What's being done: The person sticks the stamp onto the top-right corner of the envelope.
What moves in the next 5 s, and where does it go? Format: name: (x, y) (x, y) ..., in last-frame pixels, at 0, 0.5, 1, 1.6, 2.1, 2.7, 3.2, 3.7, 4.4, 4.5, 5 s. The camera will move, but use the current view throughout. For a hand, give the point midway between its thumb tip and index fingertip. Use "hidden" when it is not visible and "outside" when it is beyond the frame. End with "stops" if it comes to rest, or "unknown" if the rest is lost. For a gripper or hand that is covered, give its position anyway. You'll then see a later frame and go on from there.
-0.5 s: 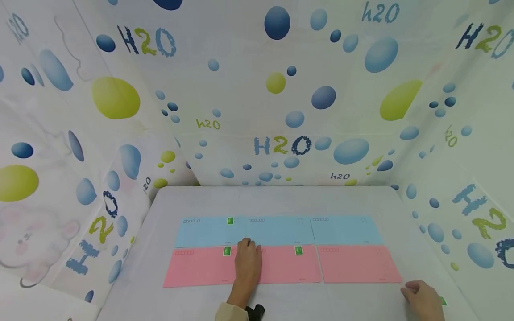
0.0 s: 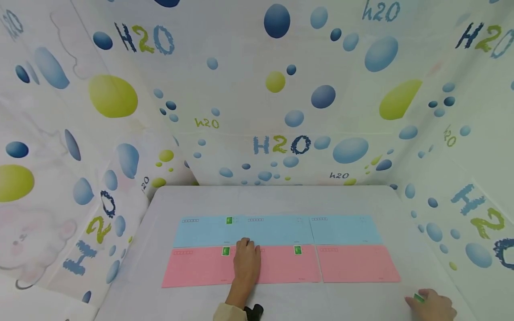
green postage stamp: (419, 298) (414, 299) (412, 295) (398, 284) (379, 270) (354, 252) (350, 243) (336, 239) (319, 228) (317, 225) (305, 219)
right hand: (410, 301) (410, 304) (408, 298) (396, 280) (376, 266) (353, 249) (345, 242) (329, 236) (313, 224) (311, 221) (300, 217)

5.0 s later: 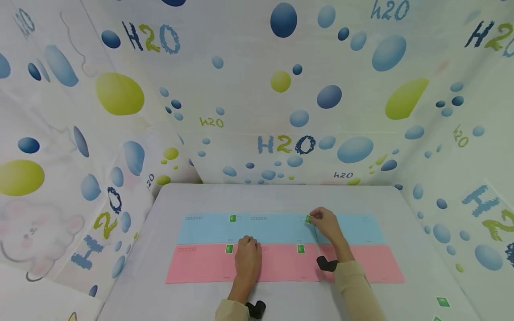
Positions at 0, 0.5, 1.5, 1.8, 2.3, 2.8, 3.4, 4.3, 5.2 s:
green postage stamp: (309, 218) (299, 218) stops
left hand: (252, 242) (251, 243) (251, 243) (252, 243) (252, 243) (252, 243) (252, 244) (252, 245) (289, 247)
right hand: (304, 217) (295, 216) (291, 216) (291, 216) (291, 216) (293, 213) (304, 218) (318, 233) (355, 265)

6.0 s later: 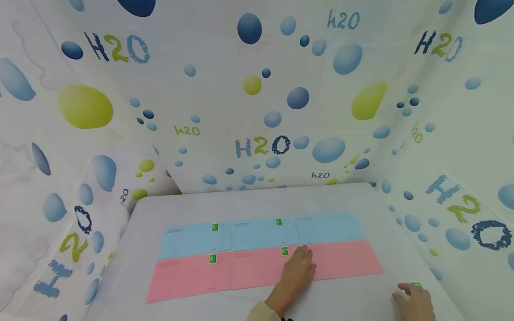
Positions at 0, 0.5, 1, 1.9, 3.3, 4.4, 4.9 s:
green postage stamp: (414, 308) (414, 308) hidden hidden (385, 273) (361, 242) (355, 242)
left hand: (306, 258) (312, 271) stops
right hand: (391, 292) (399, 311) (399, 315) (403, 311) (384, 271) (358, 238) (350, 239)

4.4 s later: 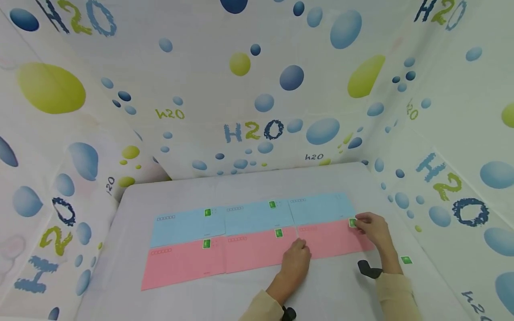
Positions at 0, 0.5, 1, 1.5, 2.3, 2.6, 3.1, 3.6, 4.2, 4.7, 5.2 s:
green postage stamp: (406, 259) (406, 259) (406, 259) (406, 259) (406, 260) (405, 260) (404, 261) (406, 259) (403, 257) (389, 244) (375, 231)
left hand: (302, 251) (302, 251) (302, 252) (301, 251) (298, 238) (294, 231) stops
right hand: (351, 219) (343, 220) (343, 221) (345, 222) (378, 245) (394, 261) (399, 266) (399, 264) (397, 259) (387, 250) (369, 230)

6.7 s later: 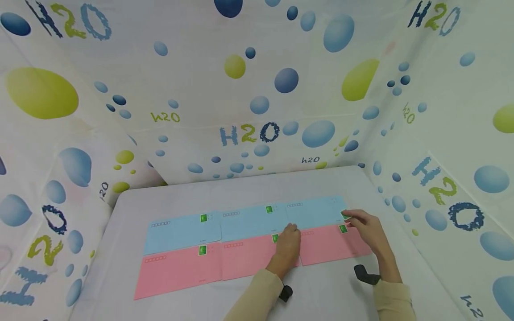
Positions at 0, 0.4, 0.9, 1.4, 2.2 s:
green postage stamp: (346, 217) (343, 213) (342, 205) (335, 200) (330, 200)
right hand: (340, 214) (340, 209) (336, 203) (328, 197) (323, 196)

